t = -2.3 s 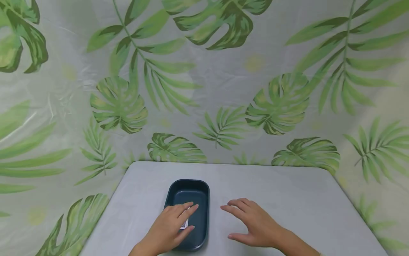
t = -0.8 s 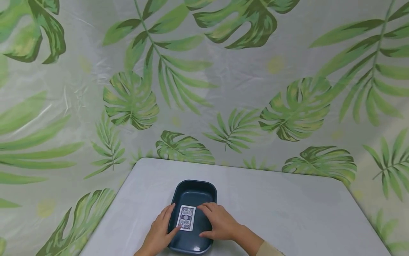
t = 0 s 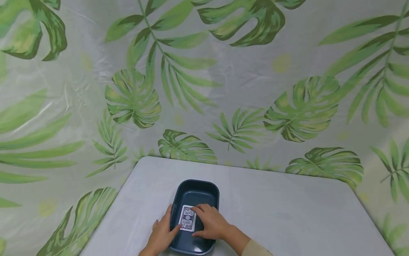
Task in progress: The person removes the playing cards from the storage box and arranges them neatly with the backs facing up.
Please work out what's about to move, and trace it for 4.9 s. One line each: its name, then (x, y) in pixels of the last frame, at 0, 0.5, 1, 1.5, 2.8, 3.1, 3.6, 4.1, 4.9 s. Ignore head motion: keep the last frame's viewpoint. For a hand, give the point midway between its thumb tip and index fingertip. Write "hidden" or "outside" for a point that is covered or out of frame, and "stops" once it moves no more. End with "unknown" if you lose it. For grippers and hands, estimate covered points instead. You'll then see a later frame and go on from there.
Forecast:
blue-backed playing card: (188, 218) (188, 218) (188, 218) (187, 218) (186, 218) (188, 215) (190, 208) (198, 196) (226, 194)
right hand: (194, 220) (190, 218) (189, 219) (189, 221) (188, 219) (189, 218) (193, 210) (202, 199) (230, 197)

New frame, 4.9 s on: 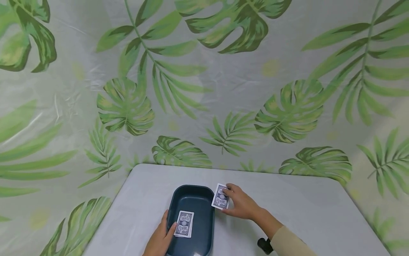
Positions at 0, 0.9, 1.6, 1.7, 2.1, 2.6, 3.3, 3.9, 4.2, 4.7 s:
blue-backed playing card: (221, 197) (239, 207) (236, 214) (236, 216) (235, 219) (234, 219) (233, 219) (233, 219) (233, 219) hidden
right hand: (225, 199) (242, 209) (240, 214) (239, 216) (237, 219) stops

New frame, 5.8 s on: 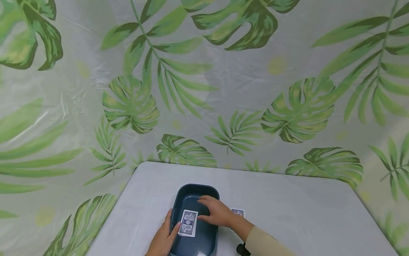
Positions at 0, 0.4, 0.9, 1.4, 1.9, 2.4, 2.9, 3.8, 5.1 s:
right hand: (201, 207) (193, 210) (187, 214) (184, 218) (185, 220) (185, 221) (184, 222) (186, 217) (185, 223)

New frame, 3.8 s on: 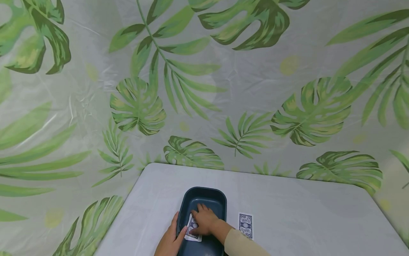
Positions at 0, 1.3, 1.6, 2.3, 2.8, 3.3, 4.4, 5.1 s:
blue-backed playing card: (193, 224) (193, 227) (192, 226) (192, 227) (192, 226) (193, 224) (212, 194) (260, 207)
right hand: (193, 221) (191, 227) (192, 226) (193, 226) (191, 228) (190, 229) (213, 197) (258, 209)

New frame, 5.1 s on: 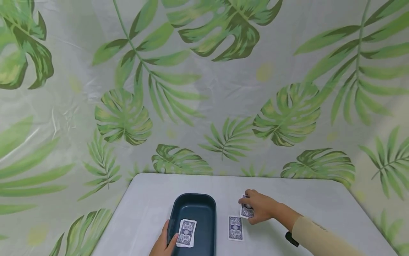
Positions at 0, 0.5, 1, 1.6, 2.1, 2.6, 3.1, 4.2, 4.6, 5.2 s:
blue-backed playing card: (247, 207) (253, 221) (255, 226) stops
right hand: (246, 209) (251, 224) (253, 229) (253, 230) (253, 230) (252, 230) (252, 230) (253, 228) (249, 219) (220, 206)

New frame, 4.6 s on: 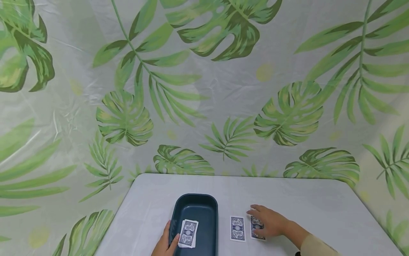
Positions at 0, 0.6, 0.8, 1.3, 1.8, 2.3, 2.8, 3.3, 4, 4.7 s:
right hand: (251, 220) (221, 206) (212, 206) (195, 210) (184, 219) (181, 227) (183, 230) (184, 231) stops

